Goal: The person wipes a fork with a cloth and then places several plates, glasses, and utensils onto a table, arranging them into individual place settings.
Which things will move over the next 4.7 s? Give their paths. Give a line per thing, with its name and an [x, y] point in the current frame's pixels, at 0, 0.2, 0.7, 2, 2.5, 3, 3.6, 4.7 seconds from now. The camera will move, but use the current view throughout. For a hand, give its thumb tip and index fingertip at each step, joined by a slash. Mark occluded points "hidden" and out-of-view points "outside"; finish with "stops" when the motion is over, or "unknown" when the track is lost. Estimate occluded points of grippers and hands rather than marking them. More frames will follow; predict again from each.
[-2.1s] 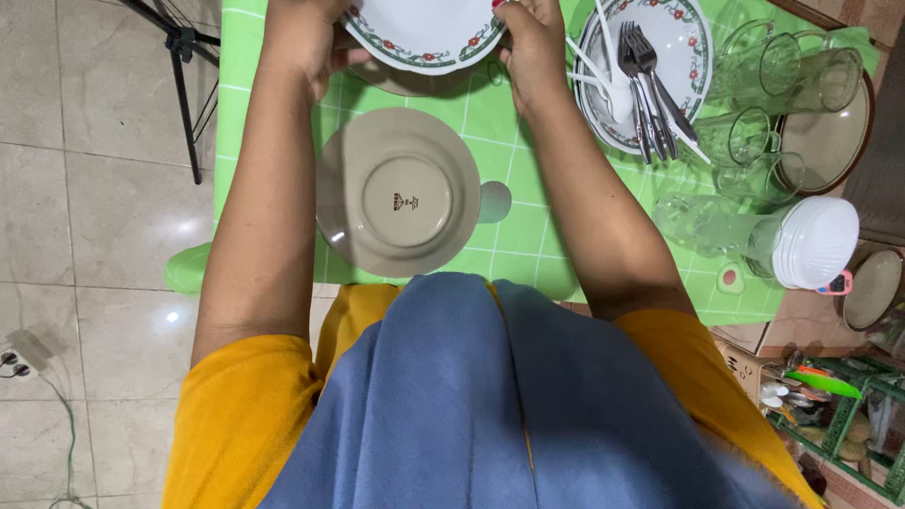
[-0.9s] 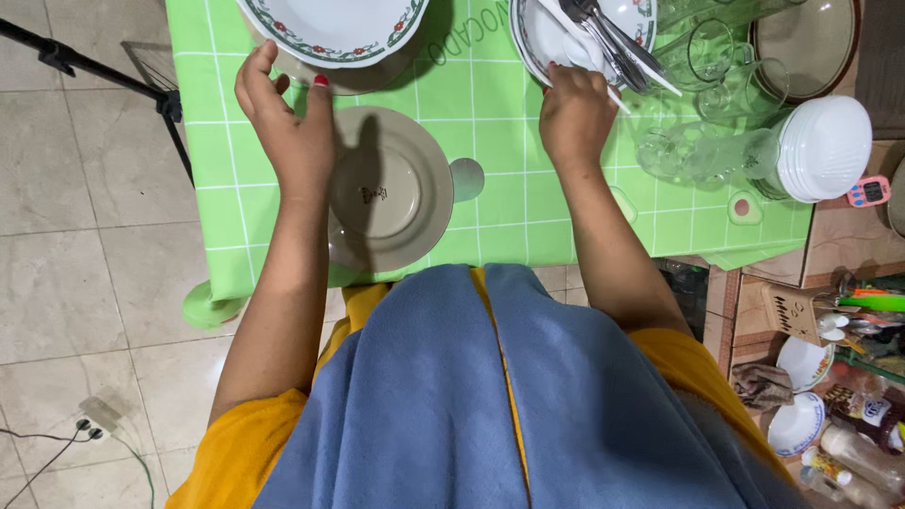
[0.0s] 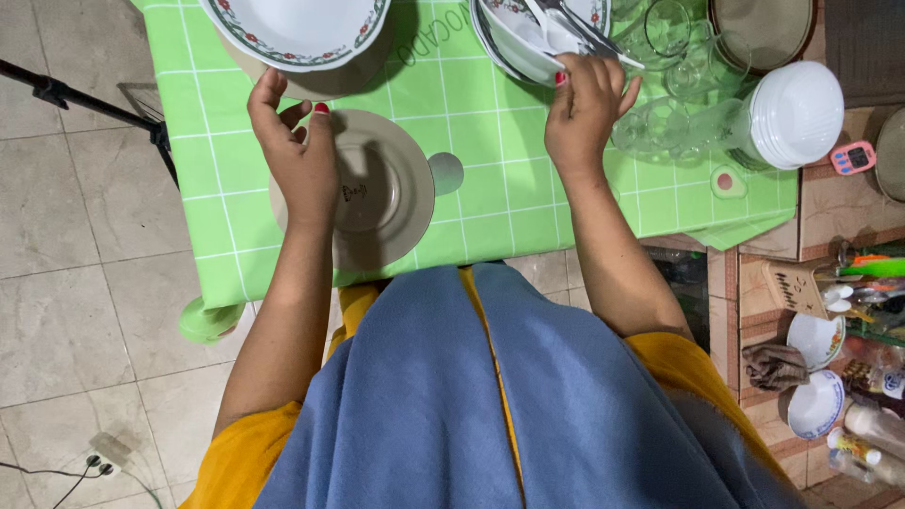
white floral-rimmed bowl: [540, 31] [542, 35] [498, 66] [343, 172] [339, 176] [336, 176] [307, 183] [307, 183]
clear glass mug: [646, 130] [646, 130] [646, 130] [646, 130] [646, 130] [646, 130] [646, 130] [597, 160]
left hand: [321, 114]/[272, 68] [320, 117]/[273, 73] [309, 116]/[279, 85] [276, 195]/[265, 149] [266, 188]/[265, 167] [261, 196]/[258, 176] [324, 179]/[277, 146] [549, 211]/[542, 194]
right hand: [566, 80]/[560, 59] [581, 63]/[578, 46] [575, 77]/[574, 67] [414, 238]/[397, 235] [404, 246]/[389, 241] [407, 190]/[418, 138] [495, 167]/[502, 145] [627, 179]/[632, 175]

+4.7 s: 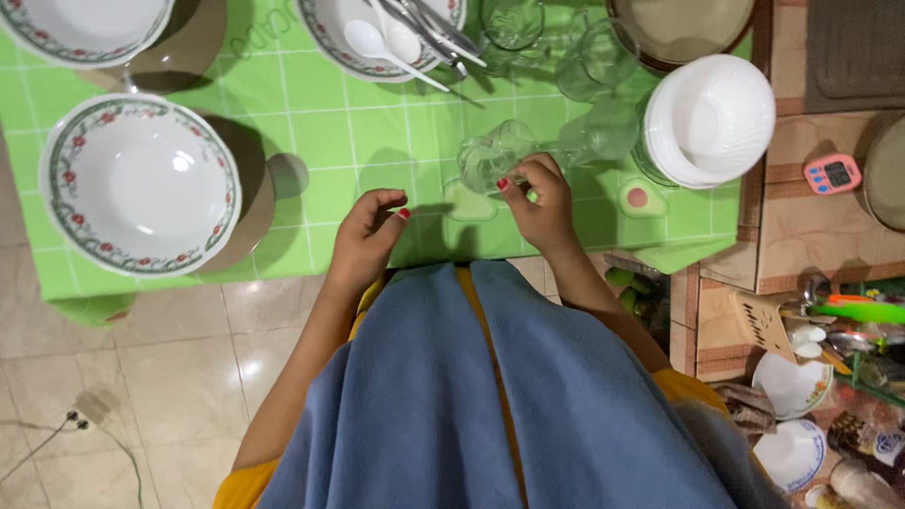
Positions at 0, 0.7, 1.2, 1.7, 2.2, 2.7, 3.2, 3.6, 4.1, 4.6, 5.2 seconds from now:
clear glass mug: [495, 158] [299, 155] [131, 79] [154, 77] outside hidden hidden hidden hidden hidden hidden
clear glass mug: [600, 134] [600, 134] [600, 134] [600, 134] [600, 134] [600, 134] [600, 134] [600, 134] [600, 134] [634, 118] [480, 199]
left hand: [403, 215]/[401, 196] [292, 178]/[272, 129] [167, 112]/[106, 56] [148, 76]/[165, 67] [149, 34]/[177, 18] [119, 188]/[150, 144] [162, 187]/[188, 150] [218, 203]/[245, 172] [353, 227]/[372, 200] [424, 242]/[438, 217] [438, 210]/[439, 185]
right hand: [502, 181]/[508, 177] [329, 179]/[326, 128] [174, 146]/[144, 79] [169, 140]/[135, 81] [237, 52]/outside unknown

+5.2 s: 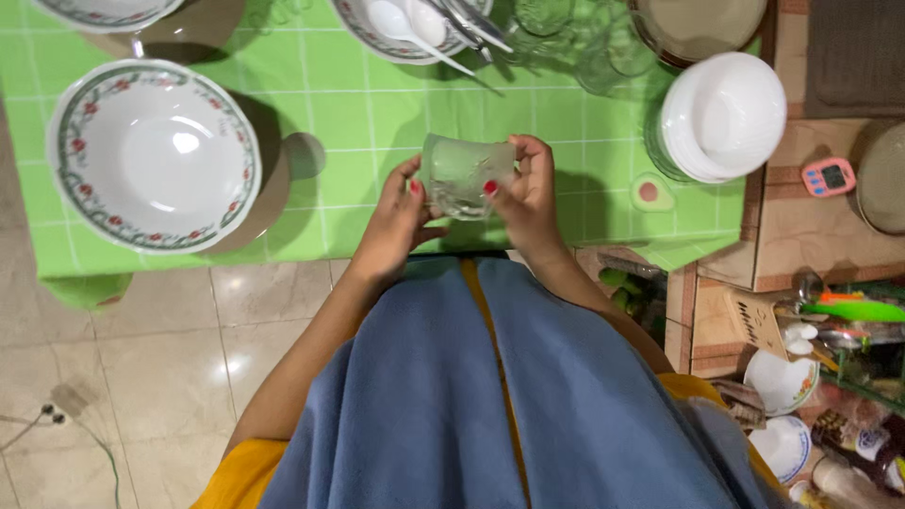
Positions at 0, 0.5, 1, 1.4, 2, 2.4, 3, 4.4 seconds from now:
clear glass mug: [467, 177] [323, 129] [293, 115] [282, 113] [301, 117] stops
white plastic spoon: [410, 34] [410, 34] [410, 34] [410, 34] [410, 34] [410, 34] [410, 34] [203, 140]
left hand: [425, 187]/[427, 164] [332, 149]/[269, 88] [306, 145]/[246, 94] [288, 135]/[232, 86] [232, 112]/[189, 79] [295, 128]/[268, 81] [306, 157]/[290, 123] [147, 167]/[164, 162]
right hand: [490, 180]/[511, 138] [361, 193]/[370, 123] [305, 204]/[304, 137] [300, 202]/[299, 143] [289, 201]/[290, 158] [354, 173]/[352, 149] [430, 45]/[416, 23] [268, 145]/[257, 130]

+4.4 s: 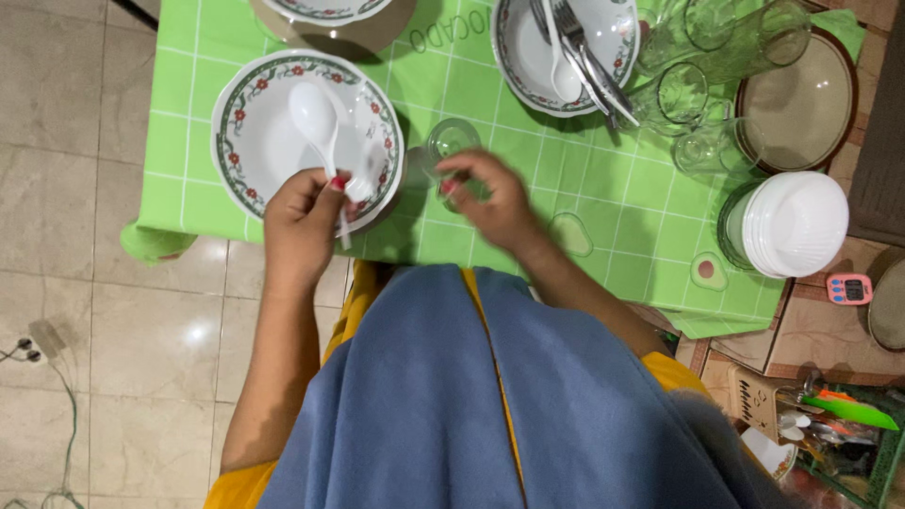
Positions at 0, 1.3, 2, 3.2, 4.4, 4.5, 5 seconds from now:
white plastic spoon: [322, 141] [355, 167] [379, 170] [314, 139] [322, 155] stops
metal fork: hidden [560, 57] [567, 36] [304, 145] [332, 156] stops
metal fork: hidden hidden [542, 41] [542, 41] [542, 41] [545, 26] [565, 63]
left hand: [339, 182]/[351, 180] [350, 209]/[348, 196] [357, 213]/[364, 210] [282, 179]/[264, 171] [480, 189]/[477, 165] [480, 191]/[477, 168] [483, 162]/[484, 147]
right hand: [453, 184]/[448, 169] [576, 75]/[589, 66] [574, 78]/[578, 73] [355, 178]/[348, 158] [550, 115]/[559, 97] [558, 92]/[567, 79] [563, 102]/[554, 100]

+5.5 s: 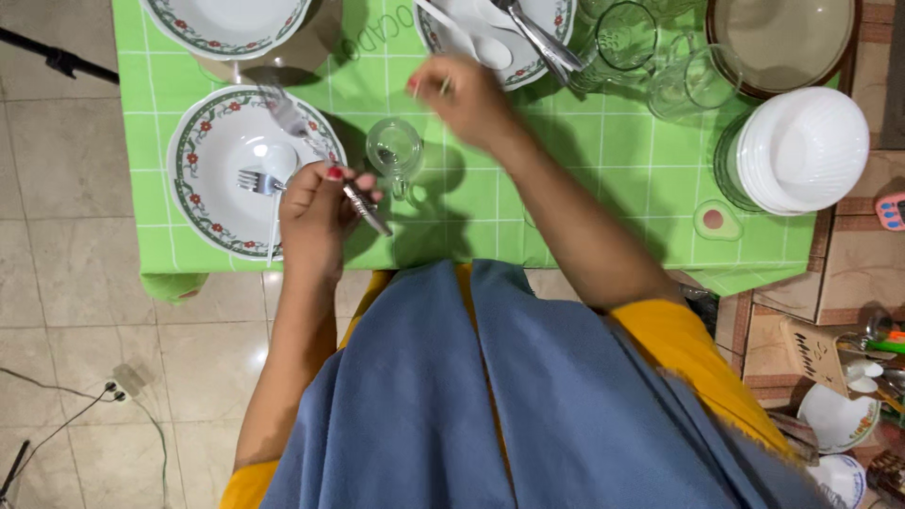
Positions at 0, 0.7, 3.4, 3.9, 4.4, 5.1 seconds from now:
metal fork: [322, 156] [235, 187] outside stops
white plastic spoon: [470, 37] [444, 25] outside stops
left hand: [339, 172]/[352, 176] [244, 219]/[262, 214] [25, 211]/outside outside [54, 211]/[42, 195] [278, 215]/[277, 198]
right hand: [417, 91]/[416, 86] outside unknown

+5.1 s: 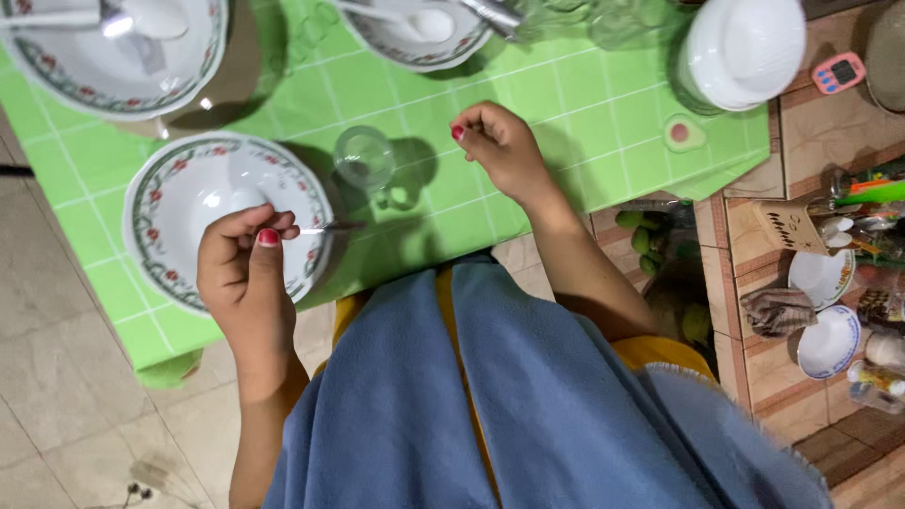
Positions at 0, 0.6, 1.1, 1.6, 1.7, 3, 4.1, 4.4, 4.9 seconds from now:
stack of white plastic bowls: [744, 49] [744, 49] [701, 45] [692, 63] [695, 57] [698, 92] [778, 172] [777, 165] [799, 156]
left hand: [270, 232]/[265, 215] [544, 187]/[546, 172] [555, 192]/[555, 177] [497, 176]/[501, 165] [506, 169]/[509, 158] [579, 144]/[571, 131] [647, 153]/[648, 144] [649, 149]/[648, 139] [633, 156]/[634, 147]
right hand: [460, 133]/[457, 129] [681, 144]/[678, 141] [753, 88]/[723, 98] [678, 113]/[669, 106] [680, 110]/[674, 101] [725, 120]/[706, 117] [750, 212]/[747, 201] [750, 203]/[750, 195] [757, 193]/[755, 185]

